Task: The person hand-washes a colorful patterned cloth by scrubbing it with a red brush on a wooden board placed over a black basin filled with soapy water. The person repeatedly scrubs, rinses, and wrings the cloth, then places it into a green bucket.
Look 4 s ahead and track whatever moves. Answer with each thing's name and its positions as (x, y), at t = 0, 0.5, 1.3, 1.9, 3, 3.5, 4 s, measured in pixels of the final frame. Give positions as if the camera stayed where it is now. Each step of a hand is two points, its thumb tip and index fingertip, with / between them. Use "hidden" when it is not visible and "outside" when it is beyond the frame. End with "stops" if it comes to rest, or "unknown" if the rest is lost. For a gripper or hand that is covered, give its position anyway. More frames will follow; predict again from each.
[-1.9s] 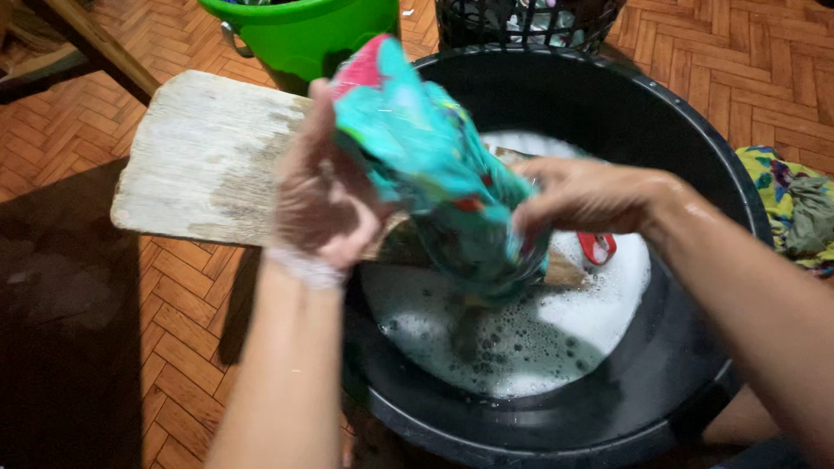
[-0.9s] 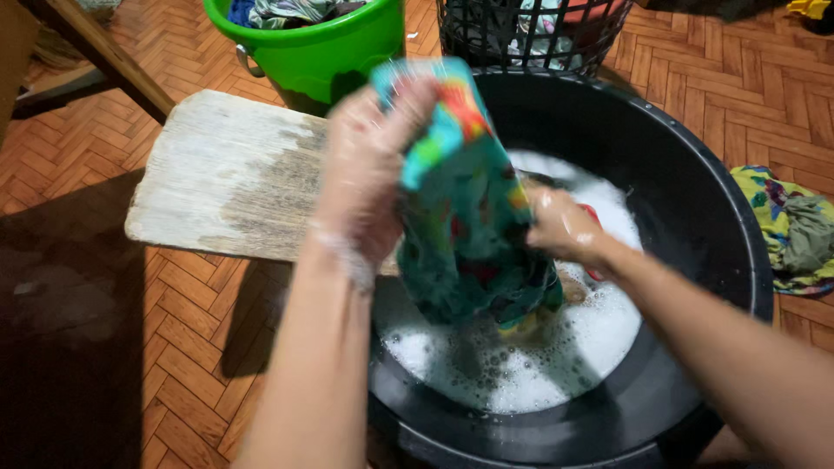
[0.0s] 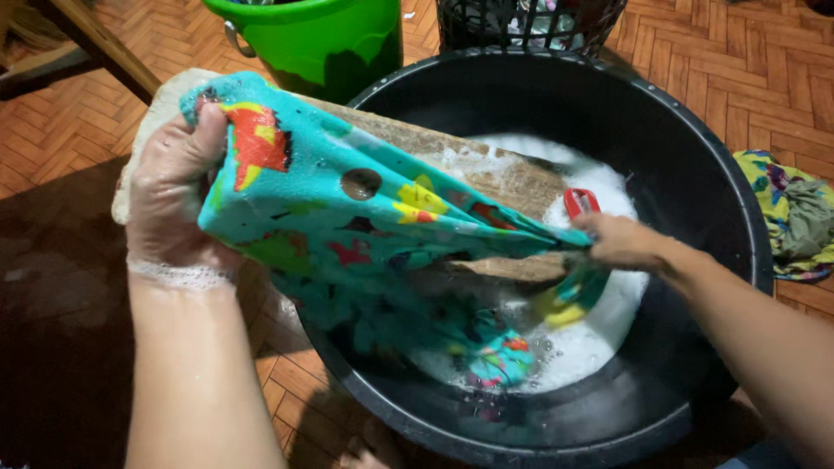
teal patterned cloth: (378, 228) (400, 219) (386, 221) (402, 216) (459, 208) (412, 233) (421, 219)
red scrub brush: (582, 207) (582, 207) (426, 165) (410, 143) (373, 154) (408, 146) (509, 151)
left hand: (201, 107)/(248, 102) (312, 150)/(305, 147) (304, 131)/(296, 148) (336, 155)/(328, 158) (344, 158)/(335, 159) (355, 138)/(324, 147) (393, 185)/(355, 148)
right hand: (577, 259)/(571, 250) (607, 203)/(631, 178) (434, 193)/(439, 173) (420, 171)/(425, 145) (393, 186)/(395, 165) (413, 183)/(421, 164) (497, 166)/(505, 155)

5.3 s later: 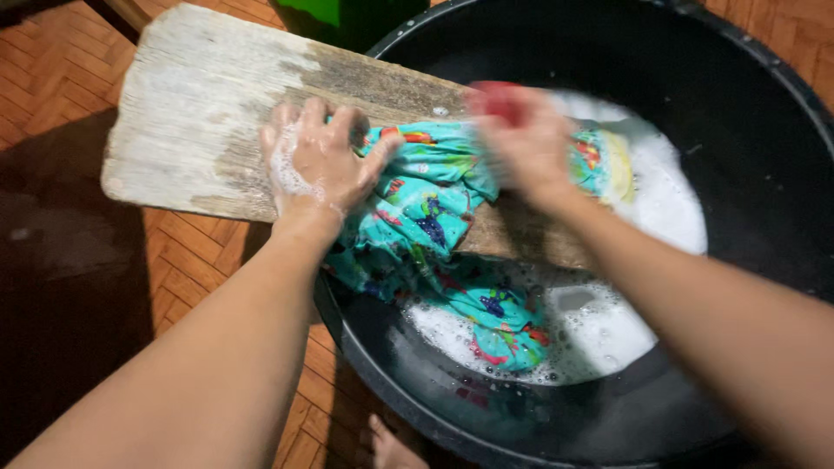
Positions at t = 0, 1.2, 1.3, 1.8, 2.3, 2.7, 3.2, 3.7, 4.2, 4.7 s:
teal patterned cloth: (430, 208) (413, 197) (411, 209) (413, 202) (413, 204) (412, 204) (412, 203) (414, 218) (416, 217) (417, 204)
red scrub brush: (498, 108) (522, 110) (432, 118) (513, 103) (588, 132) (583, 142) (492, 108) (416, 127) (427, 107) (604, 198)
left hand: (389, 143)/(356, 129) (345, 114)/(333, 132) (354, 124)/(336, 137) (352, 141)/(346, 138) (350, 144)/(343, 142) (352, 144)/(341, 138) (352, 144)/(343, 140) (355, 143)/(348, 137) (355, 142)/(347, 137) (353, 150)/(340, 145)
right hand: (487, 123)/(494, 124) (521, 107)/(535, 101) (433, 125)/(444, 98) (499, 112)/(509, 107) (560, 126)/(569, 111) (558, 148)/(578, 134) (480, 127)/(489, 108) (410, 144)/(427, 114) (422, 129)/(435, 107) (590, 143)/(582, 179)

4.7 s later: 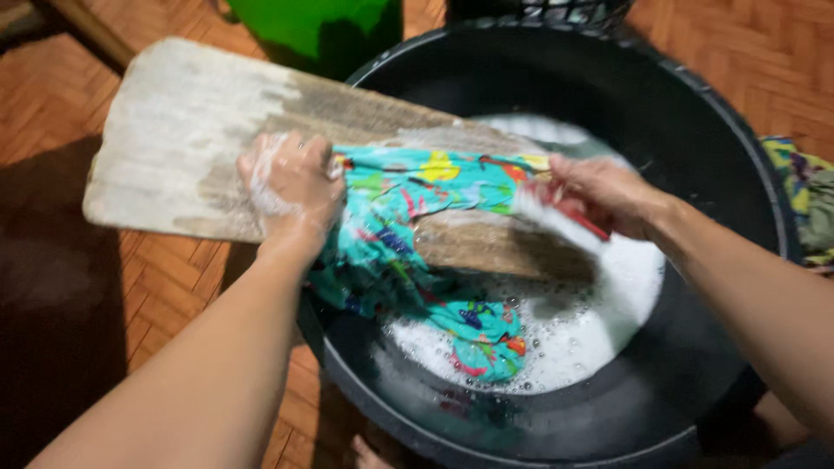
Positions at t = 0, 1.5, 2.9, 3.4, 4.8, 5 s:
teal patterned cloth: (397, 221) (465, 145) (415, 184) (460, 181) (449, 199) (453, 195)
red scrub brush: (567, 212) (638, 155) (447, 180) (397, 200) (526, 199) (609, 217)
left hand: (337, 173)/(325, 168) (415, 154)/(351, 150) (321, 153)/(307, 157) (330, 150)/(317, 156) (336, 154)/(323, 162) (339, 156)/(325, 161)
right hand: (552, 164)/(547, 196) (600, 109)/(590, 120) (445, 216)/(454, 177) (398, 214)/(417, 175) (504, 214)/(515, 180) (588, 249)/(627, 193)

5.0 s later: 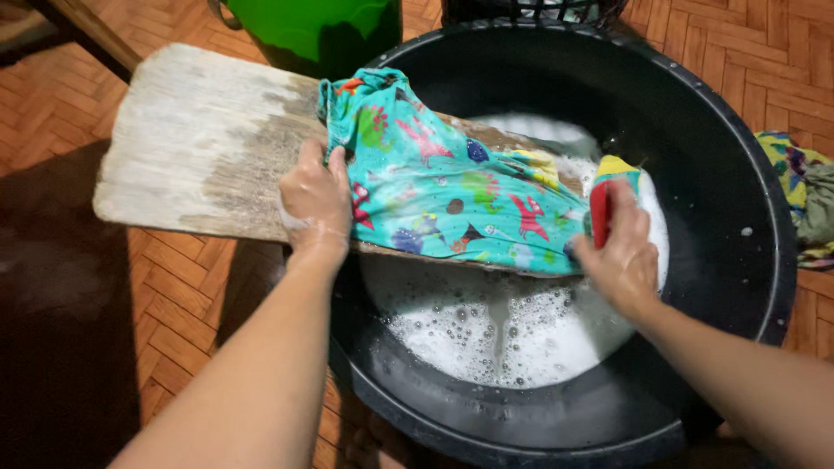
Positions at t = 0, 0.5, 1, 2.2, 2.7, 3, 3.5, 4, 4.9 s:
teal patterned cloth: (450, 189) (454, 171) (486, 146) (434, 170) (434, 173) (441, 156) (419, 161) (432, 181) (475, 124)
red scrub brush: (601, 212) (565, 206) (596, 145) (573, 157) (582, 193) (419, 160) (453, 131) (636, 205) (636, 205)
left hand: (339, 151)/(326, 155) (494, 252)/(487, 205) (472, 85)/(495, 62) (368, 178)/(360, 185) (364, 178)/(358, 187) (366, 178)/(358, 186) (366, 177)/(359, 186) (368, 186)/(370, 190) (396, 139)/(401, 106)
right hand: (580, 243)/(618, 189) (544, 236)/(555, 231) (575, 201)/(569, 171) (555, 168)/(566, 144) (571, 191)/(579, 172) (426, 214)/(425, 179) (459, 180)/(462, 147) (513, 233)/(541, 146) (533, 69)/(511, 44)

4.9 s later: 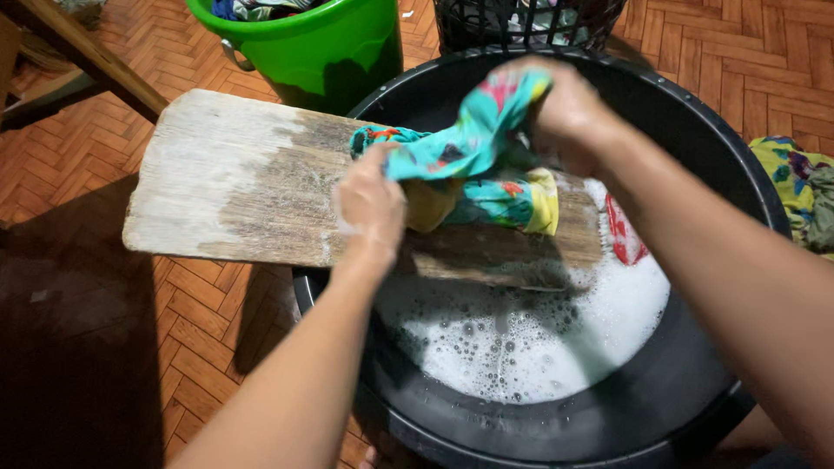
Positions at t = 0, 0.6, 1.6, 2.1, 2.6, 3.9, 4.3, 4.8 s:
teal patterned cloth: (463, 154) (494, 247) (458, 235) (464, 218) (481, 218) (441, 235) (446, 221) (438, 242)
red scrub brush: (625, 232) (625, 232) (620, 215) (360, 195) (401, 171) (408, 162) (520, 129) (439, 131)
left hand: (390, 171)/(393, 141) (443, 259)/(458, 220) (357, 179)/(335, 174) (341, 195)/(326, 182) (346, 191)/(327, 181) (348, 189)/(328, 180) (351, 193)/(331, 166) (451, 185)/(435, 172)
right hand: (511, 102)/(491, 80) (519, 257)/(499, 244) (605, 238)/(639, 216) (377, 219)/(388, 180) (410, 200)/(425, 175) (415, 189)/(421, 165) (510, 175)/(506, 136) (443, 174)/(448, 161)

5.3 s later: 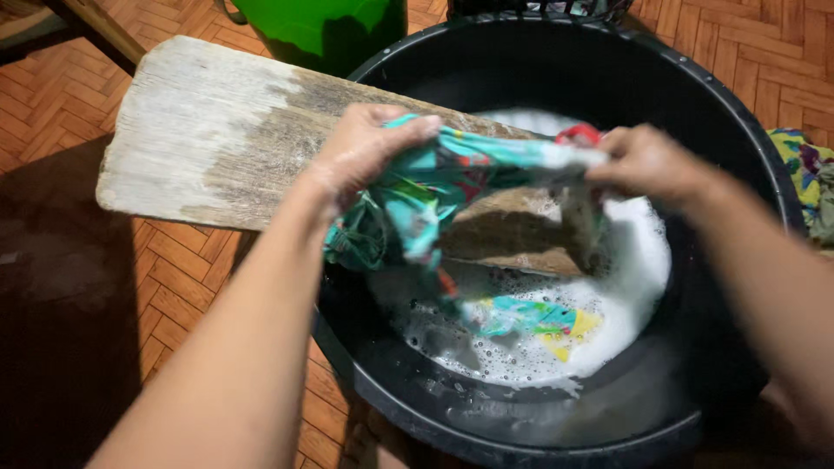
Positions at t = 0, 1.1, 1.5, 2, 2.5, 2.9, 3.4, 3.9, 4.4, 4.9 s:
teal patterned cloth: (437, 182) (408, 232) (436, 199) (412, 149) (458, 205) (471, 177) (445, 169) (438, 162) (471, 155) (473, 156)
red scrub brush: (580, 139) (391, 160) (615, 162) (549, 332) (621, 224) (652, 178) (541, 162) (496, 139) (410, 148) (418, 146)
left hand: (438, 131)/(431, 146) (369, 163)/(349, 151) (372, 157)/(347, 150) (448, 7)/outside (428, 190)/(378, 145) (411, 190)/(400, 159) (397, 144)/(365, 132) (341, 150)/(331, 139) stops
right hand: (587, 179)/(591, 167) (401, 180)/(406, 139) (604, 170)/(638, 133) (512, 312)/(501, 283) (576, 199)/(572, 215) (641, 135)/(629, 144) (528, 170)/(552, 108) (484, 156)/(504, 113) (414, 175)/(421, 138) (421, 179)/(435, 137)

